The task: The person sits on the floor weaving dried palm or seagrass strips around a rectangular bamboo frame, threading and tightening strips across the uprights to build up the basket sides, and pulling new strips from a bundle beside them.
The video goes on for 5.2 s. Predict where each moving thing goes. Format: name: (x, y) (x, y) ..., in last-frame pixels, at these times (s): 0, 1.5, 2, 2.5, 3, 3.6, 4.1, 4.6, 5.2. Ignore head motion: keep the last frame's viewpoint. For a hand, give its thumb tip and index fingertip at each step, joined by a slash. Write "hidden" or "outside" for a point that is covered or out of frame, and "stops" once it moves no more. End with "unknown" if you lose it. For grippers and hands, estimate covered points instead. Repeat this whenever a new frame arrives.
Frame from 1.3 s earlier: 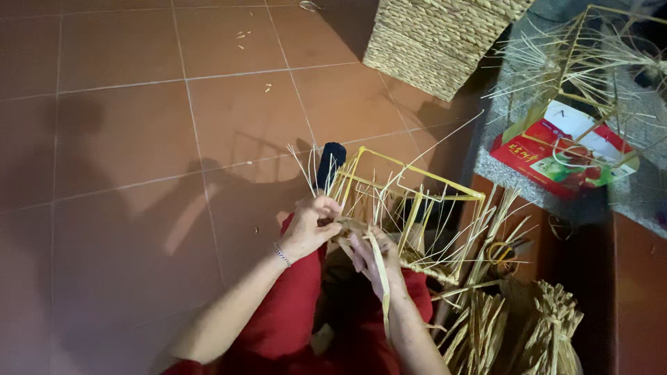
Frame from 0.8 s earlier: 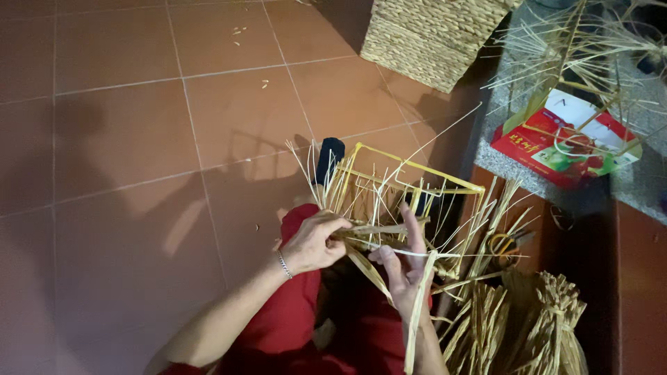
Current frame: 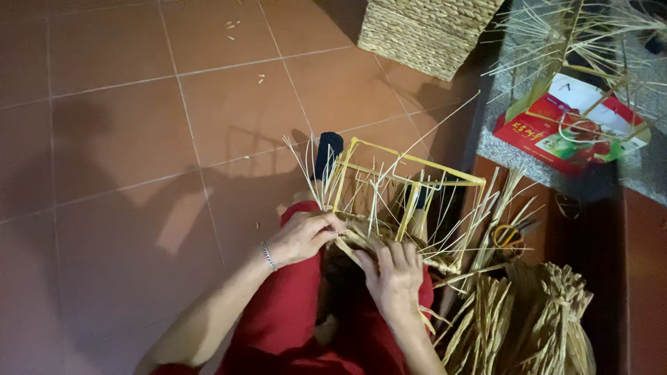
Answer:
bunch of dried weaving strips: (356, 253) (347, 272) (350, 279) (347, 284) (348, 275) (352, 272) (359, 261) (372, 268) (373, 265)
left hand: (337, 233)/(339, 227) (335, 228)/(336, 223) (336, 241)/(340, 236) (357, 237)/(349, 239) (356, 226)/(355, 227) (356, 234)/(359, 233) (353, 231)/(357, 236) (350, 250)/(374, 236) (361, 257)/(354, 251)
right hand: (366, 253)/(374, 244) (366, 254)/(372, 245) (389, 255)/(383, 258) (382, 253)/(383, 252) (356, 266)/(368, 266) (350, 283)/(356, 275) (368, 262)/(378, 231) (382, 281)/(378, 262) (399, 259)/(396, 253)

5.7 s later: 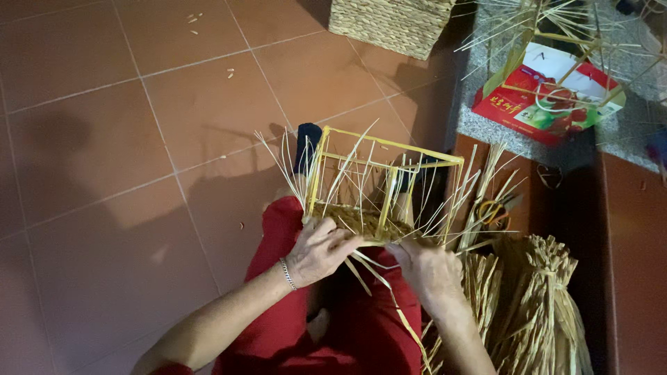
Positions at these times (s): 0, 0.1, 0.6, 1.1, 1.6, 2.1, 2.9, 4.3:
yellow rectangular basket frame with woven base: (382, 194) (382, 193) (383, 193) (384, 192) (380, 192) (382, 191) (376, 189) (348, 193)
bunch of dried weaving strips: (365, 255) (367, 256) (359, 255) (356, 254) (351, 264) (350, 252) (345, 256) (327, 268)
left hand: (345, 250)/(360, 238) (344, 250)/(364, 242) (328, 241)/(334, 237) (325, 228)/(327, 225) (332, 252)/(332, 245) (330, 231)/(328, 225) (331, 229)/(326, 228) (310, 227)/(306, 223)
right hand: (392, 244)/(398, 243) (394, 248)/(397, 239) (401, 250)/(414, 256) (410, 263)/(414, 249) (345, 243)/(358, 236) (354, 235)/(371, 230) (350, 237)/(367, 239) (424, 261)/(419, 257)

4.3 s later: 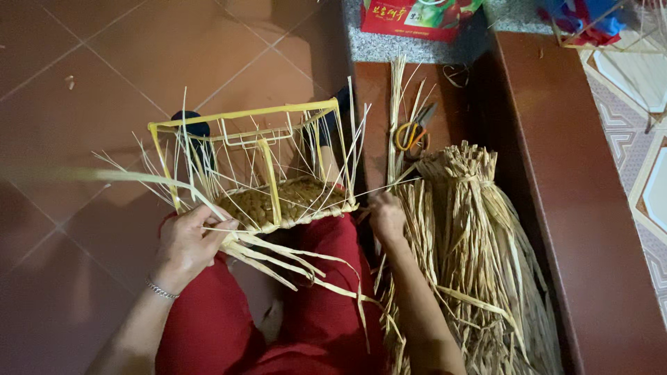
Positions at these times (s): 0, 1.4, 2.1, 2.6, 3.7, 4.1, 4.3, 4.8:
yellow rectangular basket frame with woven base: (261, 172) (281, 163) stops
bunch of dried weaving strips: (269, 256) (283, 245) (271, 235) (281, 231) (296, 219) (289, 225) (323, 232) (309, 230)
single dried seagrass strip: (367, 213) (350, 236) (342, 219) (348, 226) hidden hidden hidden hidden
left hand: (234, 224)/(229, 222) (249, 224)/(248, 223) (263, 239)/(260, 237) (266, 201)/(252, 196) (271, 216)/(280, 197) (288, 233)/(292, 209) (294, 228)/(287, 210) (283, 223)/(278, 222)
right hand: (375, 201)/(370, 199) (317, 236)/(316, 232) (274, 219)/(277, 216) (283, 231)/(284, 228) (303, 207)/(301, 198) (289, 212)/(280, 205) (304, 202)/(309, 196) (293, 203)/(301, 195)

